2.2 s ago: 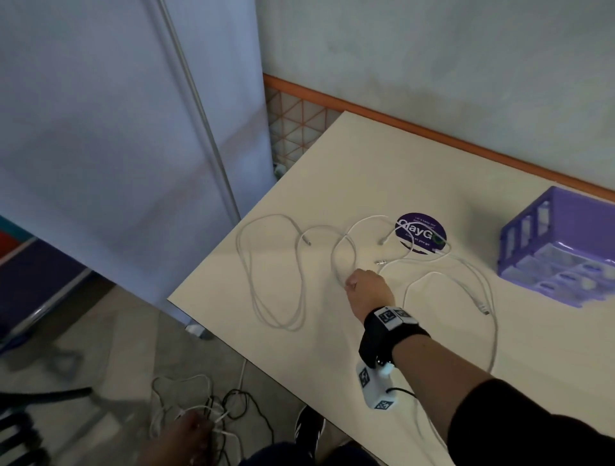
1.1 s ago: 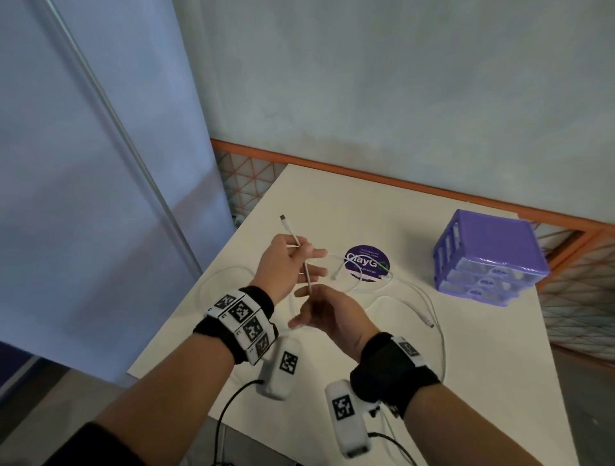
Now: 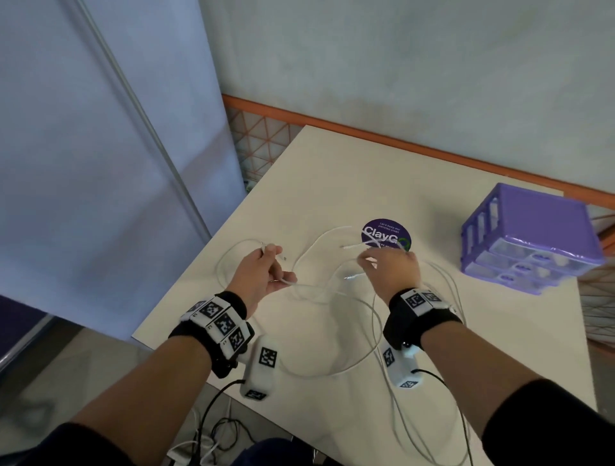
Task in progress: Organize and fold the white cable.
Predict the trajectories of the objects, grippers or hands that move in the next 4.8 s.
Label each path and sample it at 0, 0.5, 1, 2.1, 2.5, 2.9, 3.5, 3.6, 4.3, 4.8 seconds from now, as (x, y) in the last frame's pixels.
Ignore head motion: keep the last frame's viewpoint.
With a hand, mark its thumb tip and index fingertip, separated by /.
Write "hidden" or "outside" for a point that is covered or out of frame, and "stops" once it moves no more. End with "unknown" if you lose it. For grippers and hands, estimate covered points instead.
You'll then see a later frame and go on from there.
white cable bundle: (327, 283) (340, 274) (337, 256) (324, 260) (314, 254) (332, 271) (346, 294) (346, 293) (353, 270) (359, 257)
left hand: (271, 244)/(283, 252) (320, 229)/(331, 237) (307, 228)/(321, 246) (301, 209)/(319, 210) (275, 190)/(291, 184) (294, 198)/(317, 191) (288, 221)/(305, 219) (288, 225)/(303, 227) (320, 185)/(337, 185) (314, 166)/(333, 162)
right hand: (362, 255)/(361, 260) (355, 233)/(349, 234) (388, 220)/(368, 223) (327, 237)/(319, 244) (329, 244)/(323, 256) (338, 268)/(331, 278) (372, 302)/(375, 307) (385, 287)/(380, 284) (365, 289)/(352, 292) (384, 273)/(378, 284)

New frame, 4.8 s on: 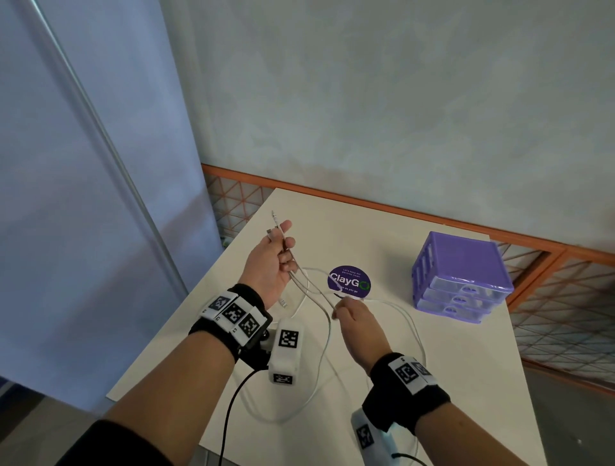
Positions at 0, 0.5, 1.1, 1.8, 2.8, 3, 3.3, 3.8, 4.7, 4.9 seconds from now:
white cable bundle: (317, 298) (317, 288) (316, 271) (330, 278) (348, 235) (337, 229) (340, 240) (336, 239) (350, 220) (351, 215)
left hand: (278, 227)/(292, 224) (297, 222)/(316, 220) (280, 184)/(290, 198) (227, 245)/(235, 248) (333, 220)/(325, 229) (363, 244)/(335, 241) (359, 253)/(339, 260) (329, 254)/(312, 261) (311, 258)/(310, 280) (296, 250)/(295, 273)
right hand: (339, 310)/(336, 320) (320, 254)/(317, 256) (319, 267)/(319, 294) (379, 265)/(382, 292) (376, 170)/(359, 182) (364, 145)/(337, 157) (372, 128)/(367, 160) (397, 164)/(385, 177) (449, 119)/(433, 141) (472, 123)/(450, 143)

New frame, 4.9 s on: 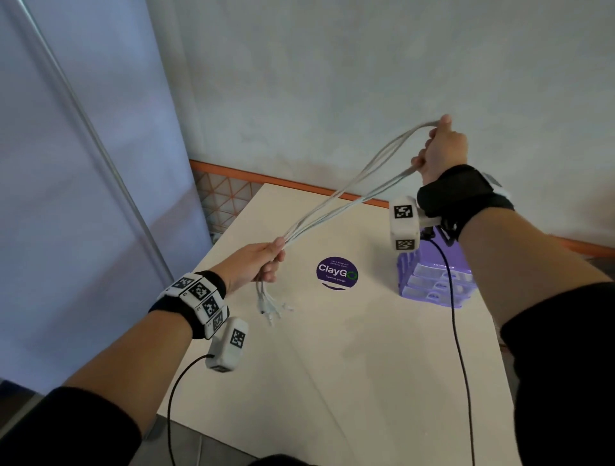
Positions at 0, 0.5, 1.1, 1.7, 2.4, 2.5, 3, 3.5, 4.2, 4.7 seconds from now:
white cable bundle: (336, 204) (287, 216) (309, 224) (322, 240) (330, 234) (333, 228) (320, 220) (319, 232) (337, 255) (365, 267)
left hand: (284, 238)/(284, 260) (262, 208)/(261, 230) (288, 210)/(285, 233) (353, 265)/(327, 251) (343, 247)/(343, 243) (347, 242)/(347, 245) (326, 225)/(317, 240) (332, 229)/(327, 248) (350, 223)/(338, 244) (370, 240)/(357, 253)
right hand: (448, 116)/(427, 135) (392, 275)/(387, 271) (335, 240)/(341, 267) (363, 209)/(365, 233) (370, 177)/(351, 186) (379, 174)/(356, 179) (358, 209)/(370, 171) (336, 225)/(349, 231) (318, 264)/(323, 270) (361, 272)/(373, 263)

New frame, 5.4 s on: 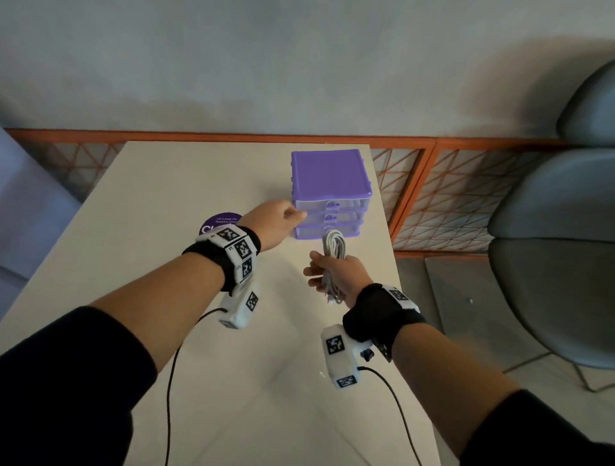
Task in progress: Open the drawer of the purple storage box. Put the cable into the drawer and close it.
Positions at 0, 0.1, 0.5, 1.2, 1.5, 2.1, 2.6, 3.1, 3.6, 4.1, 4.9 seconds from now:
white cable bundle: (333, 261) (347, 263) (352, 236) (343, 266) (351, 276) (325, 228) (322, 223) (326, 219) (326, 229) (328, 228) (331, 217)
clear drawer with purple handle: (330, 214) (330, 214) (332, 215) (330, 236) (327, 240) (322, 240) (322, 240) (322, 240) (322, 240) (328, 239) (328, 227)
left hand: (307, 211)/(296, 224) (302, 216)/(297, 209) (312, 207)/(316, 187) (308, 205)/(315, 185) (304, 204)/(313, 179) (299, 201)/(314, 181) (297, 201)/(315, 186) (297, 202)/(314, 186) (296, 201)/(314, 184) (297, 201)/(314, 185) (317, 242)/(289, 181)
right hand: (310, 256)/(313, 265) (324, 257)/(326, 264) (332, 229)/(332, 237) (324, 256)/(324, 264) (333, 261)/(333, 277) (312, 238)/(332, 235) (307, 224)/(325, 224) (306, 229)/(346, 219) (332, 237)/(333, 222) (321, 258)/(327, 234) (348, 242)/(362, 204)

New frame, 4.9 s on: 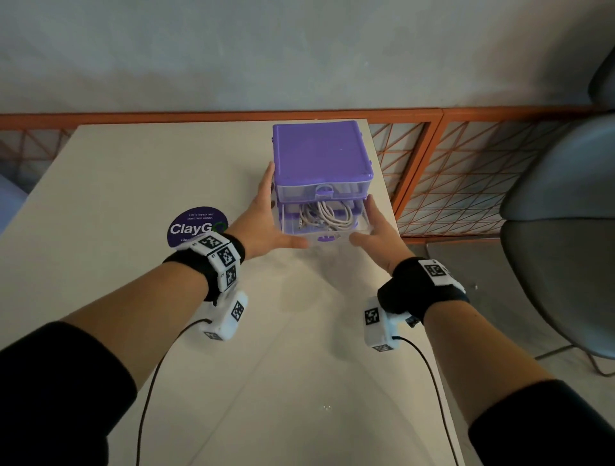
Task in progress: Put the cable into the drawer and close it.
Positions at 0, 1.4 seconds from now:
clear drawer with purple handle: (324, 221) (320, 202)
left hand: (311, 241)/(272, 164) (298, 200)/(272, 159)
right hand: (349, 238)/(364, 190) (355, 200)/(362, 197)

